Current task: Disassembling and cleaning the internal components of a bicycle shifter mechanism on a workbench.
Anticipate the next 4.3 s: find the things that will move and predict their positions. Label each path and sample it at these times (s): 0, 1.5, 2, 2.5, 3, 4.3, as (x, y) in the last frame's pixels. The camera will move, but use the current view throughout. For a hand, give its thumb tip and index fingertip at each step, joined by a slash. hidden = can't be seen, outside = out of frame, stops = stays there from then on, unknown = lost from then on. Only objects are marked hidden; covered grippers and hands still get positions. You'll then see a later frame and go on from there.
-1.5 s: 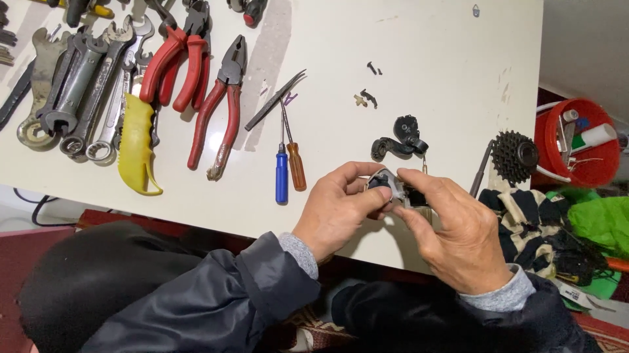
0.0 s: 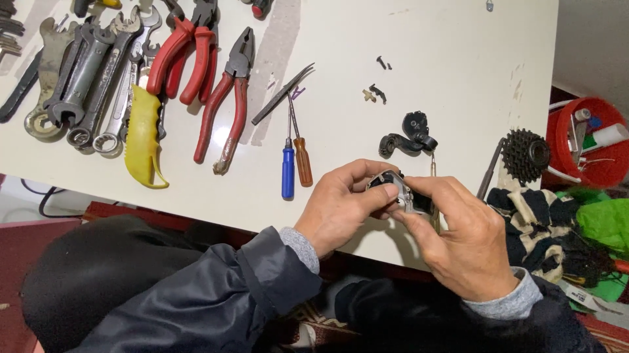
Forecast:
silver and black shifter housing: (396, 191) (401, 193) (406, 192) (404, 193) (400, 199) (390, 173)
left hand: (390, 192)/(396, 176) (373, 178)/(394, 180) (374, 175)/(396, 190) (380, 177)/(394, 195) (391, 188)/(388, 205) (364, 168)/(380, 164)
right hand: (402, 215)/(409, 182) (406, 217)/(423, 171) (422, 205)/(434, 154) (418, 204)/(422, 162) (400, 215)/(407, 186) (481, 180)/(480, 162)

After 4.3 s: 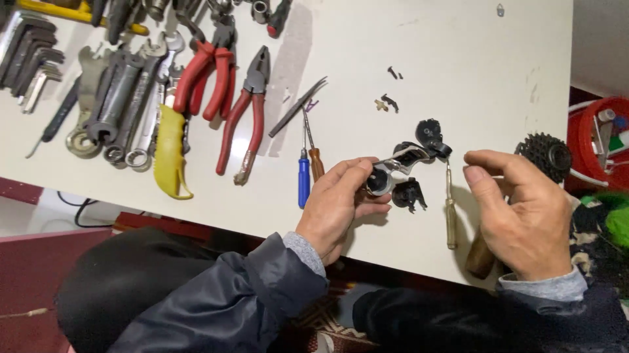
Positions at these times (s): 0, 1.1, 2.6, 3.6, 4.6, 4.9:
silver and black shifter housing: (389, 170) (267, 126) (295, 147) (311, 156) (320, 163) (317, 158)
orange-handled screwdriver: (314, 154) (314, 154) (354, 213) (350, 243) (357, 234) (357, 233)
left hand: (365, 166)/(379, 162) (232, 135)/(248, 104) (301, 160)/(294, 131) (316, 170)/(311, 159) (324, 174)/(329, 157) (325, 172)/(328, 159)
right hand: (474, 174)/(472, 158) (331, 206)/(338, 183) (380, 222)/(361, 190) (381, 243)/(374, 214) (390, 235)/(382, 209) (391, 235)/(382, 211)

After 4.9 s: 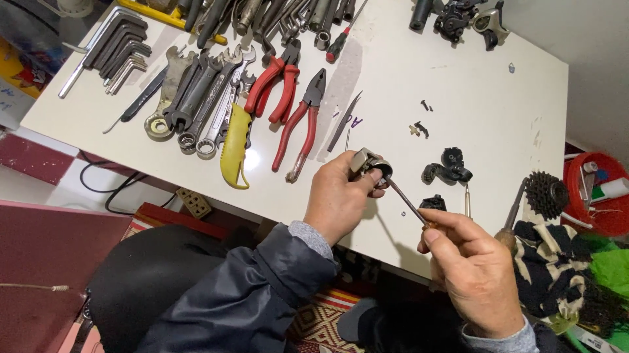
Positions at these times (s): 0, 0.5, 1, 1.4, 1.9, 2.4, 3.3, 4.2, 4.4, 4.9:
silver and black shifter housing: (371, 165) (366, 164) (372, 166) (368, 168) (365, 168) (368, 169) (368, 171) (391, 193) (397, 193) (381, 181)
orange-handled screwdriver: (420, 216) (420, 217) (416, 220) (418, 220) (418, 226) (413, 225) (412, 218) (429, 187) (430, 188) (424, 212)
left hand: (376, 177)/(379, 167) (371, 172)/(376, 159) (374, 180)/(378, 164) (372, 179)/(378, 166) (368, 176)/(368, 158) (372, 176)/(371, 167) (371, 180)/(366, 165) (396, 202)/(393, 191) (397, 204)/(398, 188) (385, 192)/(375, 181)
right hand: (432, 235)/(423, 215) (430, 238)/(421, 215) (423, 238)/(418, 215) (428, 239)/(420, 218) (422, 244)/(420, 221) (421, 242)/(417, 219) (424, 239)/(419, 215) (418, 205)/(411, 198) (422, 207)/(415, 197) (434, 235)/(437, 213)

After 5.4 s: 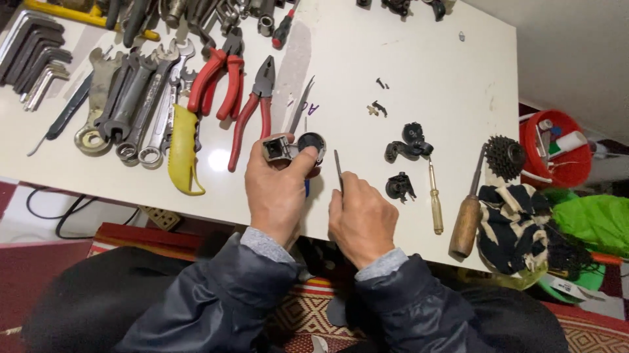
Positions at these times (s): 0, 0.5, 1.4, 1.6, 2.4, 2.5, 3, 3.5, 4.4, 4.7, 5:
silver and black shifter housing: (294, 149) (315, 158) (328, 159) (327, 158) (333, 160) (333, 160) (335, 163) stops
orange-handled screwdriver: (340, 180) (323, 208) stops
clear yellowish tester screwdriver: (435, 199) (425, 182) (448, 165) (455, 158) (391, 173) (385, 176) (381, 175) (394, 173) (404, 170) (394, 175) (384, 178)
left hand: (311, 149)/(291, 138) (335, 161)/(313, 154) (338, 166)/(323, 153) (338, 165)/(322, 153) (341, 164)/(325, 153) (343, 164)/(324, 153) (343, 168)/(328, 157) (347, 168)/(329, 157) (345, 172)/(337, 154) stops
right hand: (338, 192)/(344, 178) (416, 191)/(429, 178) (461, 164)/(461, 135) (445, 156)/(446, 136) (376, 175)/(388, 155) (373, 176)/(386, 159) (371, 173)/(383, 158) (383, 173)/(398, 161) (391, 172)/(403, 161) (383, 173)/(397, 160) (376, 176)/(387, 162)

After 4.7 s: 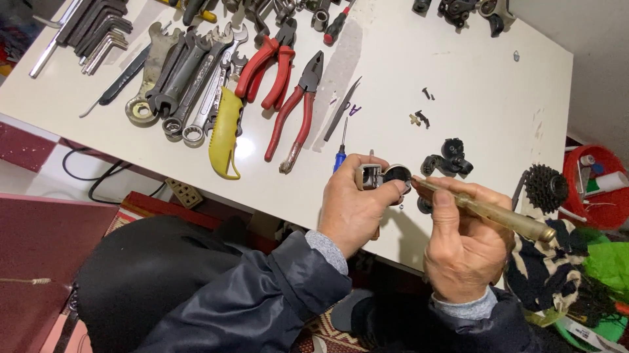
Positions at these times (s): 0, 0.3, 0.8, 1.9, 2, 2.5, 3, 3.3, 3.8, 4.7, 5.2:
clear yellowish tester screwdriver: (482, 207) (471, 210) (481, 203) (480, 196) (479, 199) (467, 206) (475, 205) (482, 201) (483, 201) (477, 217) (483, 212)
left hand: (397, 188)/(385, 167) (395, 188)/(384, 169) (395, 185)/(382, 168) (392, 187)/(382, 170) (393, 185)/(381, 169) (395, 186)/(387, 165) (395, 188)/(388, 165) (394, 188)/(386, 165) (385, 159)/(390, 163) (385, 187)/(391, 174) (392, 194)/(385, 175)
right hand: (438, 194)/(455, 183) (428, 196)/(443, 183) (437, 193)/(454, 183) (438, 190)/(447, 180) (437, 191)/(451, 182) (423, 193)/(441, 181) (433, 192)/(447, 183) (441, 192)/(453, 184) (440, 194)/(450, 184) (430, 207)/(446, 192) (438, 204)/(454, 191)

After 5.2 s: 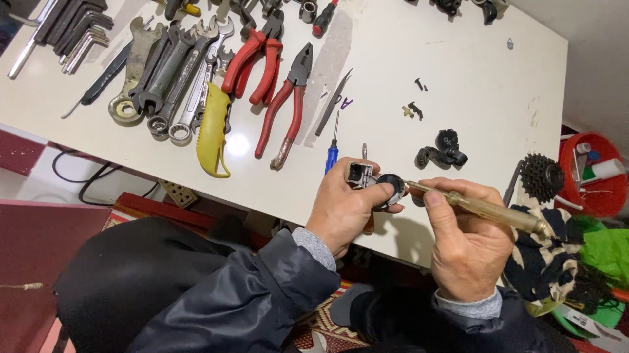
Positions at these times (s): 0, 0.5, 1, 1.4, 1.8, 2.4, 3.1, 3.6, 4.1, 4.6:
silver and black shifter housing: (376, 183) (378, 182) (379, 184) (371, 178) (370, 176) (373, 177) (370, 184) (368, 177) (358, 180) (358, 180)
clear yellowish tester screwdriver: (476, 206) (470, 206) (476, 205) (474, 215) (462, 218) (445, 219) (449, 213) (450, 215) (436, 210) (439, 208)
left hand: (384, 189)/(376, 170) (389, 191)/(377, 173) (391, 196)/(381, 177) (383, 184)/(370, 172) (378, 183)/(367, 171) (382, 185)/(367, 172) (379, 188)/(366, 178) (380, 170)/(379, 182) (367, 174)/(368, 165) (366, 176)/(369, 167)
right hand: (430, 199)/(445, 185) (423, 200)/(438, 185) (432, 199)/(445, 185) (428, 204)/(442, 189) (416, 201)/(432, 188) (407, 201)/(422, 188) (406, 201)/(422, 187) (407, 203)/(424, 190) (396, 206)/(407, 195) (397, 204)/(410, 194)

